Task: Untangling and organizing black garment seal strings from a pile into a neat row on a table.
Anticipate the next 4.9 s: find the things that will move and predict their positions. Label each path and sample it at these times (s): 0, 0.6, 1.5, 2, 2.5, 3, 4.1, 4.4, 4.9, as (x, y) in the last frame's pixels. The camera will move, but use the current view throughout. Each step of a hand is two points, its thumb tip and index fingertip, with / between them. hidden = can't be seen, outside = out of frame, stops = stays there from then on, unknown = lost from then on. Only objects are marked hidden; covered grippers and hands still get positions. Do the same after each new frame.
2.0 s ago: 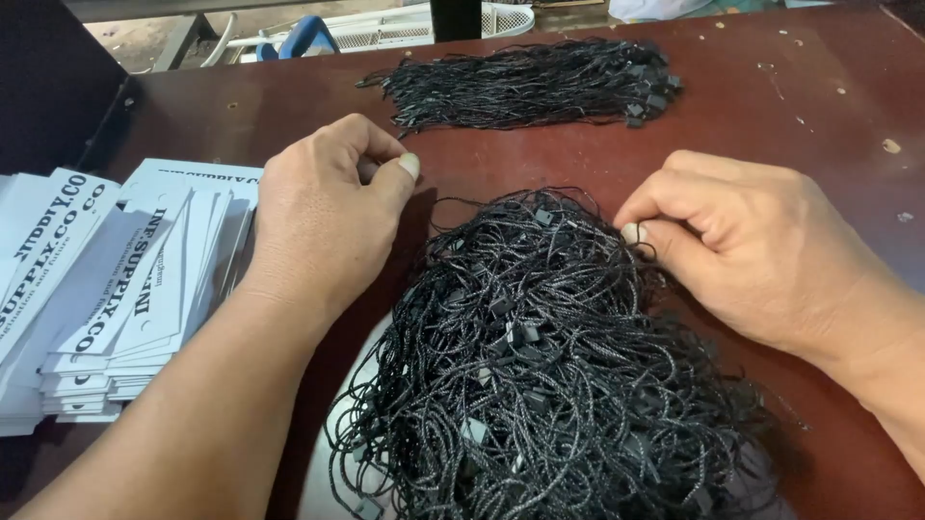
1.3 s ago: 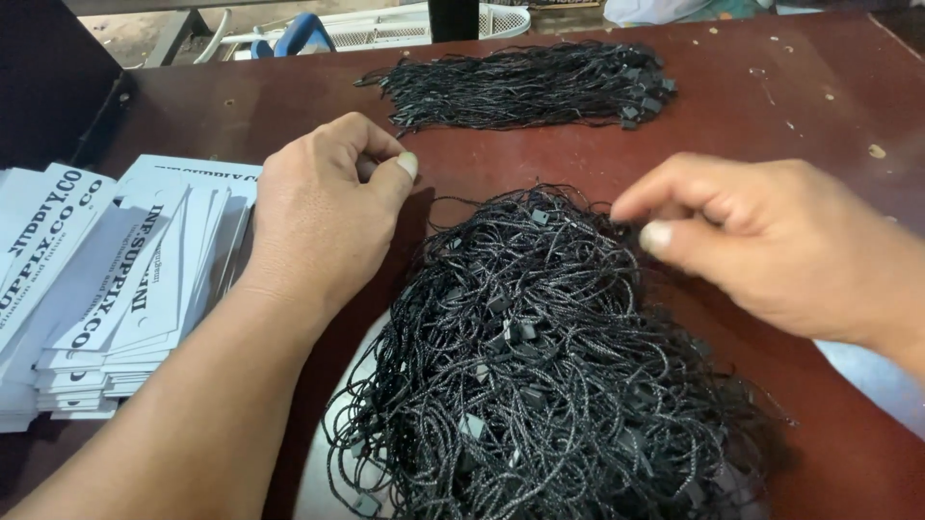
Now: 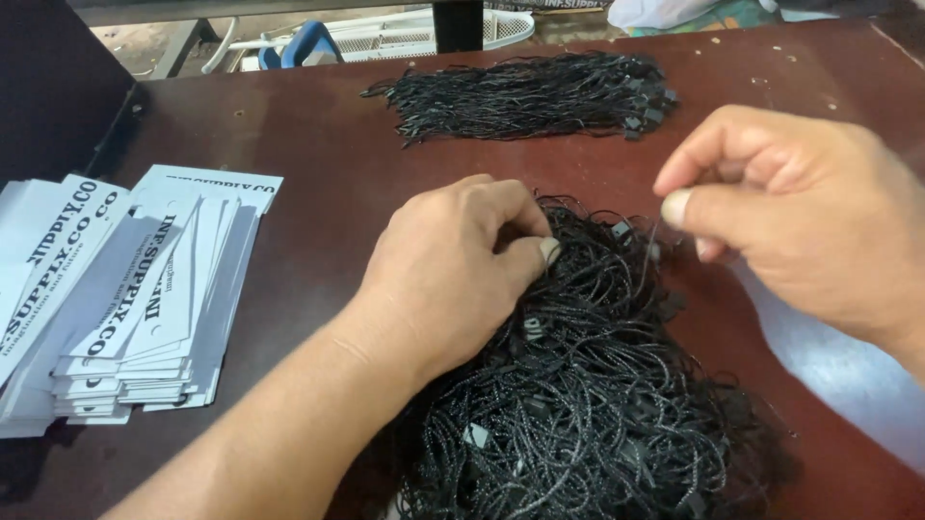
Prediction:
black seal string: (652, 238) (739, 119) (564, 165) (553, 127) (544, 110) hidden hidden hidden hidden
left hand: (541, 243)/(536, 249) (724, 179)/(710, 229) (414, 188)/(423, 206) (411, 143)/(416, 159) (417, 123)/(416, 133) (387, 124)/(388, 115) (459, 191)/(468, 201) stops
right hand: (674, 205)/(662, 199) (770, 36)/(766, 46) (713, 142)/(715, 155) (705, 115)/(692, 128) (674, 91)/(664, 94) (711, 80)/(702, 67) (655, 207)/(627, 207) (649, 203)/(645, 204) (644, 218)/(643, 199)

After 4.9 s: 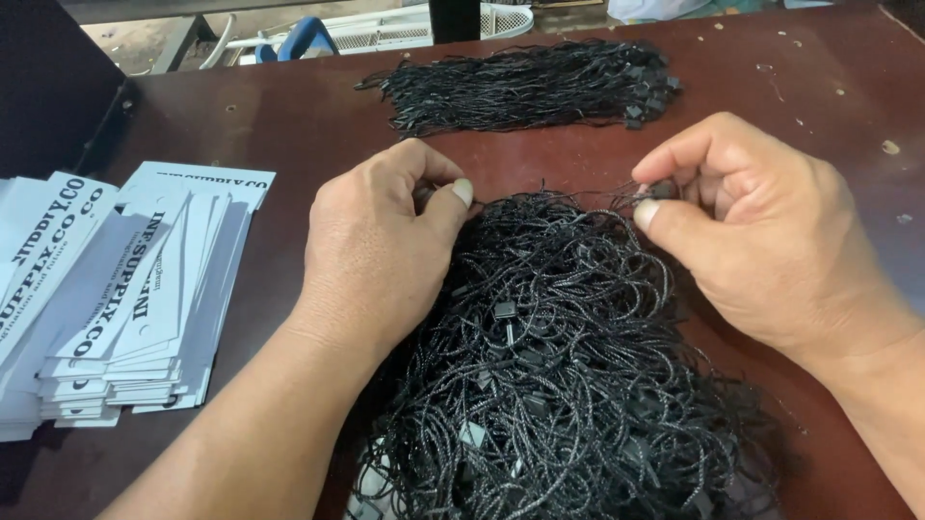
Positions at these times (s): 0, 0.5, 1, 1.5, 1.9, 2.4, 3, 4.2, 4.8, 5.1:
black seal string: (622, 201) (621, 202) (625, 202) (633, 205) (637, 193) (629, 204) (596, 162) (545, 105) (538, 94) hidden
left hand: (455, 186)/(462, 203) (454, 188)/(464, 204) (455, 189)/(462, 203) (454, 188)/(463, 200) (452, 189)/(461, 199) (451, 190)/(460, 200) (698, 166)/(659, 100) (407, 118)/(411, 143) (408, 115)/(405, 101) (412, 151)/(411, 133)
right hand: (645, 211)/(644, 191) (657, 187)/(651, 196) (649, 201)/(651, 182) (662, 208)/(644, 184) (681, 183)/(641, 172) (655, 201)/(637, 186) (653, 163)/(649, 151) (672, 85)/(671, 83) (670, 65)/(657, 65) (633, 187)/(609, 169)

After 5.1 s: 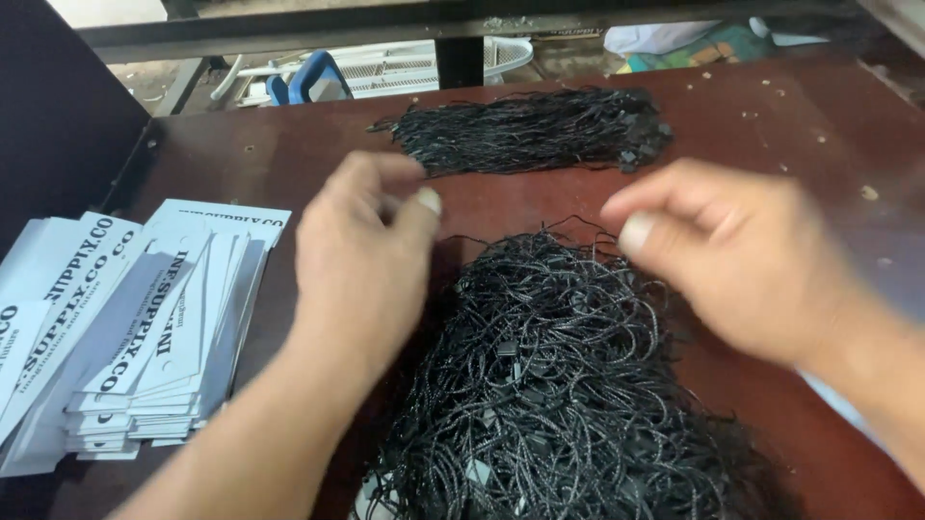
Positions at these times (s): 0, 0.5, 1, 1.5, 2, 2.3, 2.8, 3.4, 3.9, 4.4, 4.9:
black seal string: hidden hidden hidden hidden (635, 258) (640, 232) (659, 201) (686, 156) (553, 155) (540, 142) hidden
left hand: (423, 198)/(422, 180) (449, 234)/(456, 234) (499, 271)/(482, 282) (495, 267)/(484, 273) (493, 265)/(485, 271) (486, 247)/(489, 252) (721, 232)/(703, 199) (638, 174)/(639, 185) (428, 165)/(421, 191) (426, 149)/(419, 161) (449, 201)/(463, 198)
right hand: (629, 231)/(606, 213) (630, 273)/(610, 265) (643, 272)/(629, 274) (673, 239)/(658, 220) (661, 268)/(648, 252) (685, 223)/(678, 224) (654, 197)/(666, 171) (747, 137)/(735, 147) (684, 137)/(678, 143) (656, 118)/(653, 127) (615, 259)/(589, 244)

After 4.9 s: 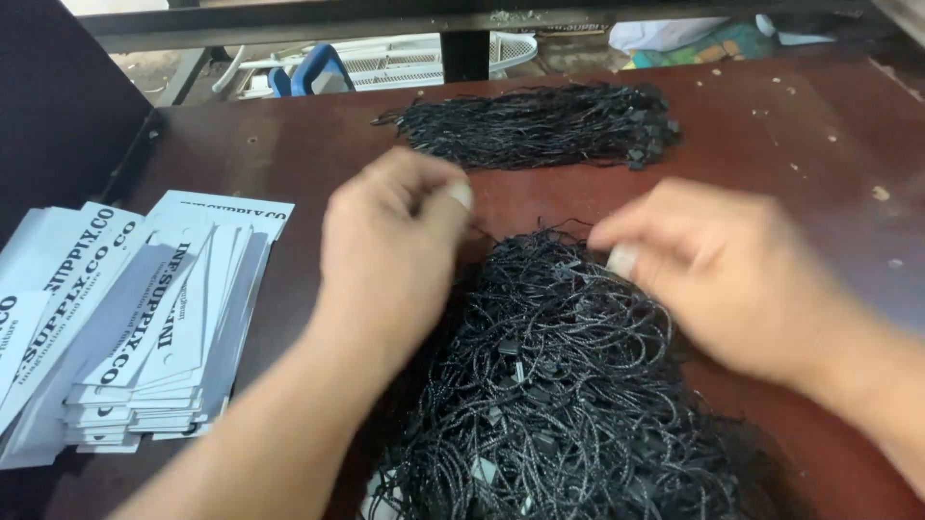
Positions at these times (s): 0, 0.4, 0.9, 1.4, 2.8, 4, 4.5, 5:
black seal string: hidden hidden hidden hidden (644, 254) (650, 156) (603, 175) (555, 176)
left hand: (453, 196)/(467, 194) (479, 229)/(486, 237) (479, 228)/(486, 236) (480, 228)/(484, 236) (469, 217)/(484, 230) (588, 171)/(601, 178) (475, 179)/(480, 189) (420, 183)/(406, 221)
right hand: (620, 257)/(593, 241) (655, 260)/(643, 264) (642, 272)/(640, 283) (661, 311)/(638, 292) (672, 238)/(655, 227) (698, 145)/(688, 125) (743, 150)/(729, 137) (684, 166)/(690, 171)

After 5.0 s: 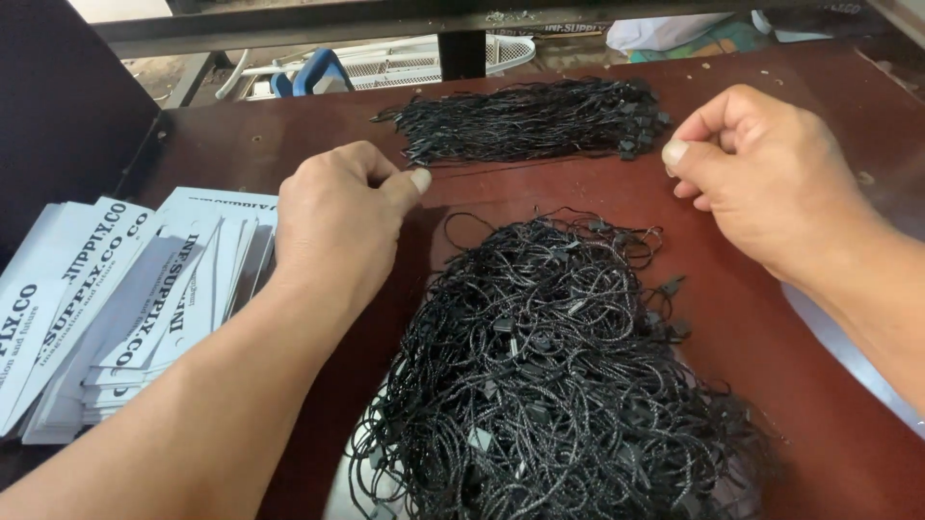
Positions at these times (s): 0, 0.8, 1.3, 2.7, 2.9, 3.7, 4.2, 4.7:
black seal string: (546, 163) (533, 132) hidden hidden hidden hidden hidden hidden
left hand: (418, 171)/(404, 208) (414, 141)/(419, 148) (391, 152)/(390, 133) (455, 207)/(469, 219) (455, 207)/(469, 219) (457, 207)/(471, 219) (458, 203)/(470, 219) (461, 194)/(477, 210)
right hand: (671, 152)/(677, 157) (648, 109)/(647, 111) (662, 153)/(645, 146) (662, 228)/(665, 223) (650, 224)/(666, 232) (653, 227)/(686, 221) (665, 230)/(647, 218) (664, 225)/(623, 206)

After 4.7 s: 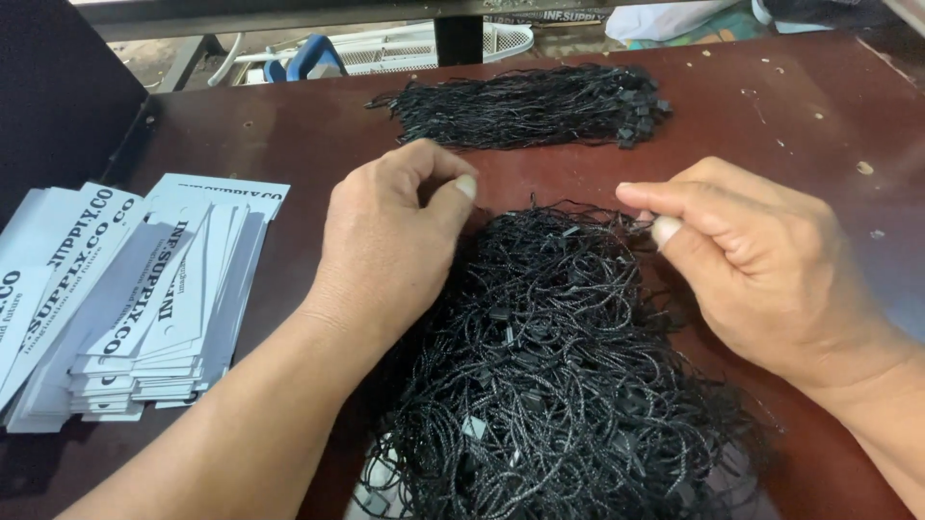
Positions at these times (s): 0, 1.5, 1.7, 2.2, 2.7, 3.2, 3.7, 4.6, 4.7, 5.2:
black seal string: (633, 221) (687, 190) (694, 165) (694, 187) (663, 188) (636, 158) (547, 135) (600, 152) (606, 154) (641, 165)
left hand: (458, 181)/(474, 199) (659, 192)/(663, 198) (659, 169)/(657, 155) (652, 224)/(666, 227) (596, 202)/(560, 165) (557, 189)/(553, 220) (417, 150)/(417, 168) (400, 153)/(400, 157) (397, 171)/(400, 173) (404, 186)/(410, 197)
right hand: (666, 215)/(624, 195) (723, 199)/(691, 176) (733, 166)/(727, 152) (756, 152)/(764, 135) (714, 138)/(722, 114) (724, 105)/(738, 89) (673, 124)/(670, 119) (705, 114)/(700, 83) (715, 120)/(714, 91) (727, 163)/(725, 140)

